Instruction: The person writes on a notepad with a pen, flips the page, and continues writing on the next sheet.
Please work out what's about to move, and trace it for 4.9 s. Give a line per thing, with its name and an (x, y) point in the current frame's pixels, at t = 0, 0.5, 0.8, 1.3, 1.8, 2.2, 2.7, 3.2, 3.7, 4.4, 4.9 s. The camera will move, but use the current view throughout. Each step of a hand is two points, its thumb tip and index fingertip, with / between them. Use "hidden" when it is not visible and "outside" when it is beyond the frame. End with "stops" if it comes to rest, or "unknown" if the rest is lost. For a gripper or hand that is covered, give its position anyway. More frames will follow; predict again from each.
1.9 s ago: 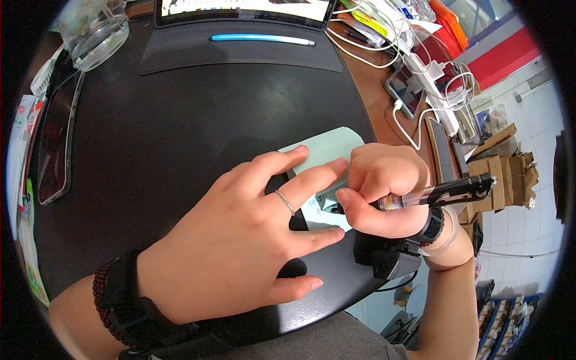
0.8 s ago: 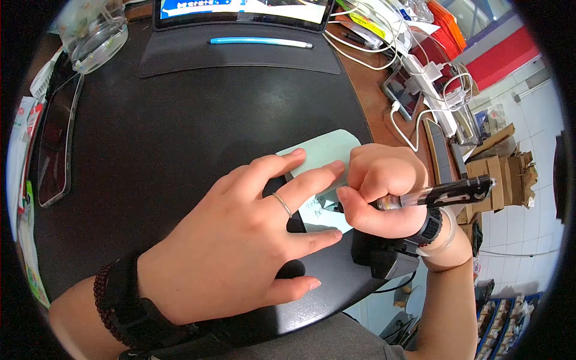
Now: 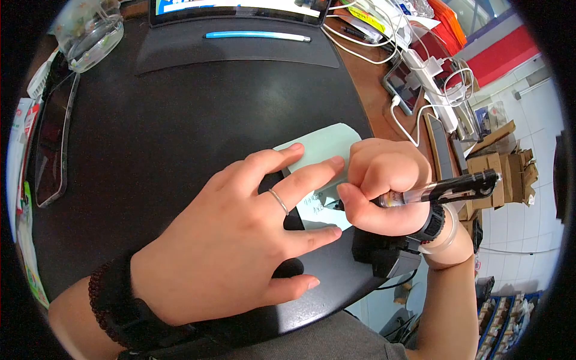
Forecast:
black and clear gel pen: (418, 195) (420, 191) (419, 191) (421, 189) stops
right hand: (338, 196)/(373, 199) (339, 189)/(375, 193) (342, 188)/(375, 193) (344, 188)/(376, 193) (346, 190)/(377, 194) (348, 186)/(375, 192) (351, 186)/(378, 191) (353, 189)/(380, 193) (354, 187)/(381, 191) (355, 187)/(380, 188) (354, 188)/(379, 186)

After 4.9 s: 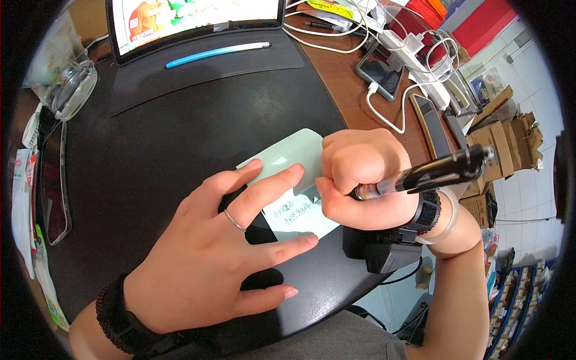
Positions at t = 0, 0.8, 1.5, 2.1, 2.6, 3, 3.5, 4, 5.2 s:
black and clear gel pen: (398, 184) (405, 206) (393, 200) (395, 199) (397, 197) (397, 198) (399, 196) (402, 192) (404, 189)
right hand: (320, 196)/(347, 190) (324, 239)/(333, 223) (302, 218)/(338, 206) (302, 219)/(339, 207) (306, 217)/(341, 206) (307, 217)/(341, 208) (309, 210)/(342, 204) (312, 210)/(344, 205) (317, 204)/(349, 200)

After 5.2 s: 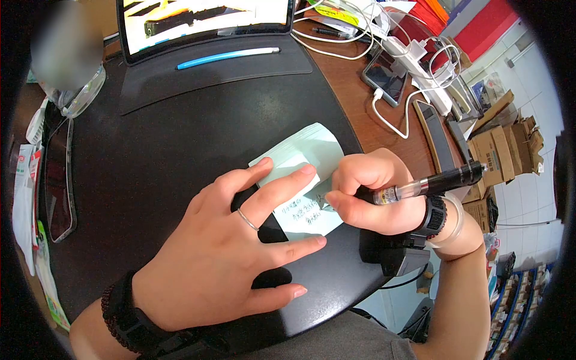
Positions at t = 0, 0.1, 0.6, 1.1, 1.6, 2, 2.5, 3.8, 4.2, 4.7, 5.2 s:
black and clear gel pen: (409, 190) (409, 190) (410, 185) (410, 186) (411, 184) (412, 183) (413, 183) (410, 176) (411, 175) (412, 173) (411, 170)
left hand: (291, 289)/(317, 251) (291, 289)/(317, 251) (290, 290)/(317, 252) (291, 290)/(317, 252) (290, 290)/(317, 252) (290, 289)/(318, 252) (289, 290)/(319, 253) (277, 281)/(309, 241) stops
right hand: (327, 204)/(357, 201) (327, 204)/(357, 201) (329, 201)/(359, 197) (332, 201)/(362, 197) (332, 196)/(362, 193) (334, 198)/(362, 196) (335, 194)/(364, 193) (329, 195)/(361, 188) (331, 195)/(361, 187) (331, 193)/(364, 189) (333, 190)/(365, 186)

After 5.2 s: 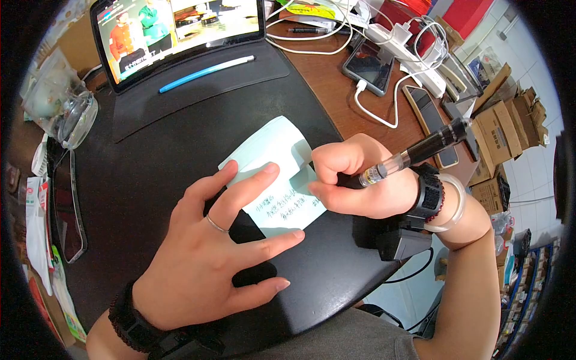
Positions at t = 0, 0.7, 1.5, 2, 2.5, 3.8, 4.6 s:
black and clear gel pen: (394, 163) (392, 162) (392, 160) (395, 158) (393, 155) (398, 162) (403, 176)
right hand: (312, 193)/(345, 185) (315, 189)/(345, 180) (319, 186)/(347, 180) (319, 182)/(347, 177) (321, 183)/(349, 180) (316, 199)/(340, 187) (317, 208)/(342, 200)

